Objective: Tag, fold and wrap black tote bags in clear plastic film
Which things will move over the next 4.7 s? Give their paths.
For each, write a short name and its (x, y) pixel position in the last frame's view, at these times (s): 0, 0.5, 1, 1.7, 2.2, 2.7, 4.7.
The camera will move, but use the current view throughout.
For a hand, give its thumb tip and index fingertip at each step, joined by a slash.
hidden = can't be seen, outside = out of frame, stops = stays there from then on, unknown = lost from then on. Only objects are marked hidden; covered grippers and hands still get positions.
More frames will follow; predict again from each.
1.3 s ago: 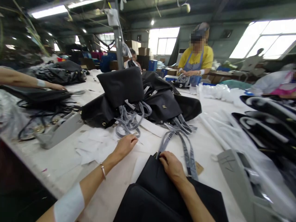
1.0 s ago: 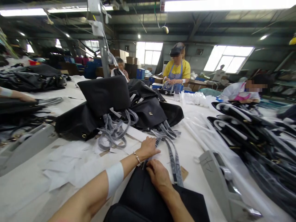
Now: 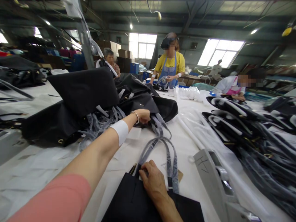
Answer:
coiled plastic-wrapped shoulder strap: hidden hidden (162, 116) (177, 160) (171, 173) (163, 170) (160, 149)
left hand: (155, 118)/(153, 117) (174, 129)/(174, 123) (151, 116)/(154, 111) (167, 137)/(182, 142) (160, 150)/(163, 141) (151, 144)/(150, 145) (153, 141)/(160, 141)
right hand: (144, 171)/(142, 171) (144, 173)/(142, 170) (145, 173)/(144, 169) (144, 170)/(143, 168) (139, 176)/(138, 176) (169, 168)/(158, 157) (164, 145)/(164, 145)

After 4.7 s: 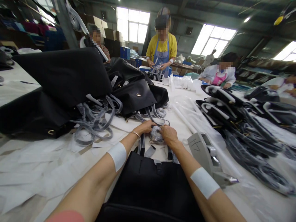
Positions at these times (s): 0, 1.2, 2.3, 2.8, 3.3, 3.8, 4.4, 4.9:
small white paper strip: hidden hidden hidden (97, 147) (142, 108) (155, 132) (157, 126) (156, 126)
right hand: (161, 131)/(161, 131) (177, 156)/(174, 149) (146, 125)/(146, 127) (104, 148)/(100, 148) (137, 109)/(142, 109) (157, 132)/(159, 134) (162, 130)/(157, 128) (161, 130)/(157, 127)

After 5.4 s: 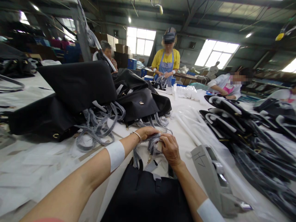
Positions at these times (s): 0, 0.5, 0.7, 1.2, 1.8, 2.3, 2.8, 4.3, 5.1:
coiled plastic-wrapped shoulder strap: (154, 145) (154, 149) (156, 151) (154, 158) (154, 159) (151, 160) (153, 159) (154, 155) (153, 159)
small white paper strip: (159, 135) (158, 138) (160, 139) (159, 142) (155, 147) (153, 149) (154, 148) (155, 145) (155, 145)
piece of clear tape: hidden hidden hidden hidden hidden hidden hidden outside (156, 147)
left hand: (161, 134)/(160, 137) (159, 133)/(158, 138) (160, 136)/(160, 140) (158, 146)/(158, 146) (155, 152)/(155, 152) (153, 150)/(154, 150) (154, 151)/(155, 150) (157, 148)/(155, 146) (154, 147)/(153, 147)
right hand: (163, 140)/(158, 140) (159, 140)/(158, 142) (160, 141)/(159, 143) (157, 147)/(161, 143) (157, 148)/(157, 149) (156, 152)/(151, 150) (156, 151)/(155, 147) outside (155, 148)/(161, 146)

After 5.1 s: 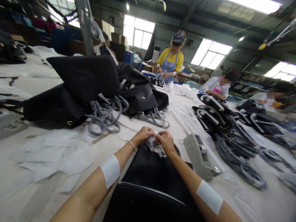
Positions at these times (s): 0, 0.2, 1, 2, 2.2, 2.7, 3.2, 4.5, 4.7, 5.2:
black tote bag with folded base: (153, 185) (153, 185) (153, 185) (153, 185) (161, 203) (160, 210) (155, 205) (150, 197) (149, 190) (157, 194)
coiled plastic-wrapped shoulder strap: (154, 142) (153, 142) (155, 130) (155, 134) stops
small white paper strip: (156, 133) (155, 133) (155, 125) hidden hidden hidden hidden hidden hidden hidden
left hand: (155, 134)/(154, 134) (154, 134)/(153, 134) (155, 128)/(153, 123) (149, 145)/(152, 143) (129, 193)/(137, 179) (127, 192)/(120, 195) (127, 183)/(127, 179) (127, 186)/(115, 163) (124, 187)/(112, 164) (138, 197)/(129, 176)
right hand: (156, 134)/(161, 133) (156, 133)/(160, 133) (158, 131)/(158, 122) (200, 159)/(191, 151) outside/(206, 204) (190, 195)/(188, 194) (169, 195)/(168, 175) outside outside/(197, 212) outside/(183, 208)

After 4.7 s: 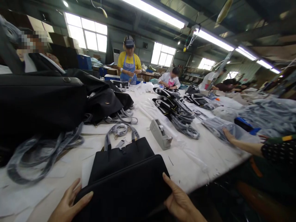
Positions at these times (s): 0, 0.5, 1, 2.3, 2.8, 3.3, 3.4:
black tote bag with folded base: (124, 180) (134, 179) (149, 186) (166, 191) (165, 178) (179, 185) (199, 186)
coiled plastic-wrapped shoulder strap: (120, 129) (120, 131) (124, 139) (137, 146) (133, 141) (140, 117) (157, 108)
left hand: (92, 188)/(80, 178) (107, 188)/(101, 179) (126, 195)/(123, 188) (132, 179)/(122, 187) (130, 137)/(131, 136) (142, 110)/(141, 105) (161, 103)/(159, 99)
right hand: (165, 172)/(158, 172) (162, 177)/(150, 176) (173, 188)/(165, 186) (190, 200)/(176, 196) unknown

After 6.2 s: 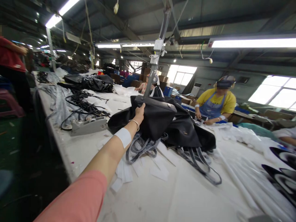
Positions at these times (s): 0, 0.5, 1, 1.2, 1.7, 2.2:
black tote bag with gold fittings: (154, 118) (189, 101) outside outside (214, 218) (209, 214)
left hand: (147, 102)/(145, 106) (174, 63)/(179, 66) (211, 134)/(213, 143) (186, 173)/(186, 171) (174, 177)/(166, 184) (162, 153)/(159, 160)

